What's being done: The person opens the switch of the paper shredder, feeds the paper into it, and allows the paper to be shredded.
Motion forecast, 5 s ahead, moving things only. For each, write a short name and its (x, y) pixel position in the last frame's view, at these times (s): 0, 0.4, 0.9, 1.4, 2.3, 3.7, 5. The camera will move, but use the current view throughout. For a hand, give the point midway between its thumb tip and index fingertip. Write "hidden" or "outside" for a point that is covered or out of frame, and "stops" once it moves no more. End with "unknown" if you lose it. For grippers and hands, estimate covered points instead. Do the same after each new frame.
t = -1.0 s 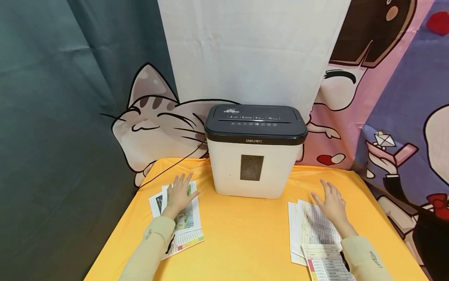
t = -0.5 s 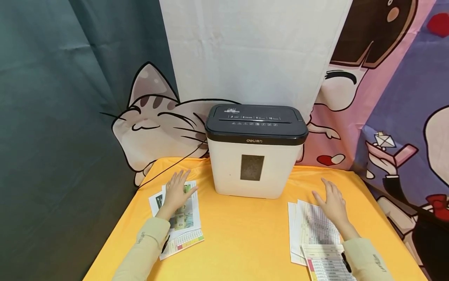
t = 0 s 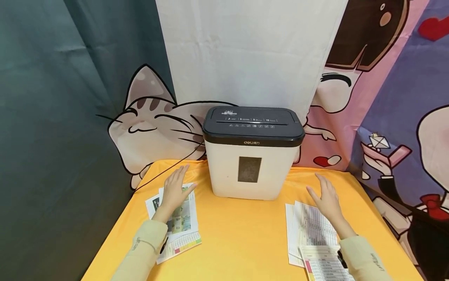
left hand: (191, 175) (193, 163) (201, 147) (210, 128) (229, 120) (232, 121) (234, 113)
right hand: (312, 182) (311, 172) (307, 158) (304, 134) (285, 122) stops

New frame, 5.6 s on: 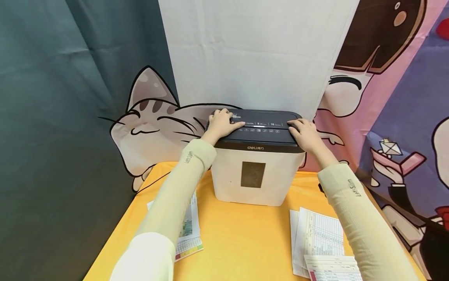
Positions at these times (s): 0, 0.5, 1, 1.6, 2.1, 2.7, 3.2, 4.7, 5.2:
left hand: (238, 117) (239, 117) (238, 118) (238, 118) (234, 115) (234, 125) (230, 136) (190, 186) (184, 189)

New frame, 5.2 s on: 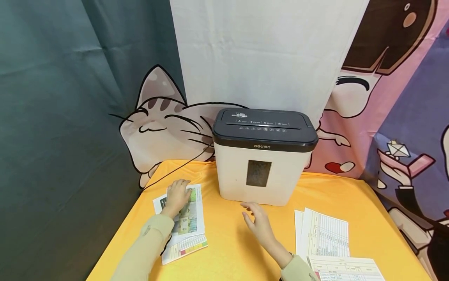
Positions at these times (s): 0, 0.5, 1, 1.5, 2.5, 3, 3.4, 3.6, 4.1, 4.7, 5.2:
sheet with green picture grid: (185, 212) (185, 212) (190, 214) (193, 212) (188, 220) (187, 223) (199, 222) (205, 220) (221, 219) (235, 214) (243, 209)
left hand: (190, 187) (191, 189) (194, 190) (194, 195) (173, 201) (169, 210) (177, 210) (181, 209) (193, 207) (207, 208) (216, 207)
right hand: (241, 211) (228, 233) (225, 239) (226, 238) (237, 233) (242, 228) (239, 225) (240, 224) (239, 222) (243, 222) (254, 217)

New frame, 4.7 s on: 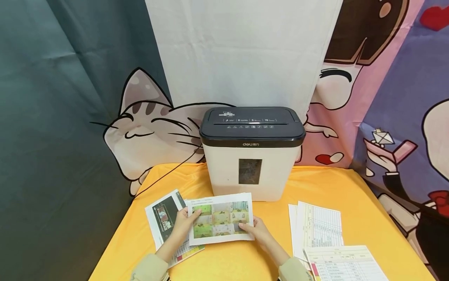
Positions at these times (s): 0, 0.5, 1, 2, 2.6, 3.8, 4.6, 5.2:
sheet with green picture grid: (221, 219) (230, 214) (237, 203) (247, 181) (249, 168) (252, 127) (255, 101) (253, 102)
left hand: (200, 211) (209, 208) (217, 206) (222, 183) (221, 169) (221, 128) (219, 104) (221, 103)
right hand: (238, 221) (248, 216) (257, 204) (266, 184) (270, 175) (277, 131) (286, 109) (289, 110)

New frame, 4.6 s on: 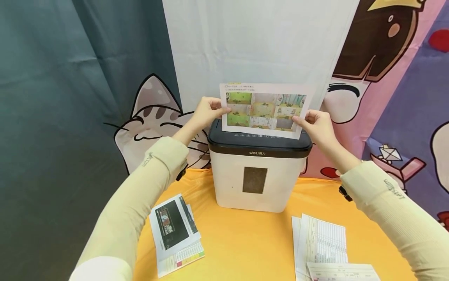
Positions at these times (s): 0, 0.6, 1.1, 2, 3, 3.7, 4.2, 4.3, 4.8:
sheet with green picture grid: (264, 110) (261, 111) (263, 114) (261, 117) (261, 122) (259, 125) (259, 126) stops
left hand: (229, 112) (231, 110) (232, 112) (229, 109) (229, 111) (227, 117) (227, 119) (227, 119) (229, 122)
right hand: (294, 120) (296, 120) (297, 123) (294, 127) (295, 121) (292, 125) stops

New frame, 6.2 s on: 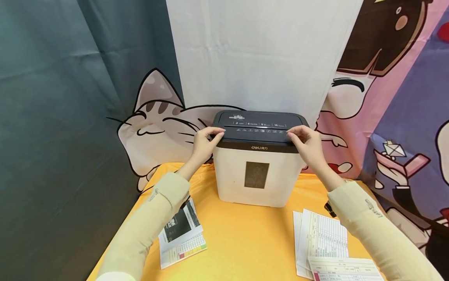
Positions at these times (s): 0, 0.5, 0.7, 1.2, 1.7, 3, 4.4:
left hand: (223, 132) (214, 147) (210, 156) (199, 172) (191, 183) (167, 202) (159, 213)
right hand: (289, 134) (284, 147) (279, 155) (269, 175) (254, 192) (220, 230) (236, 228)

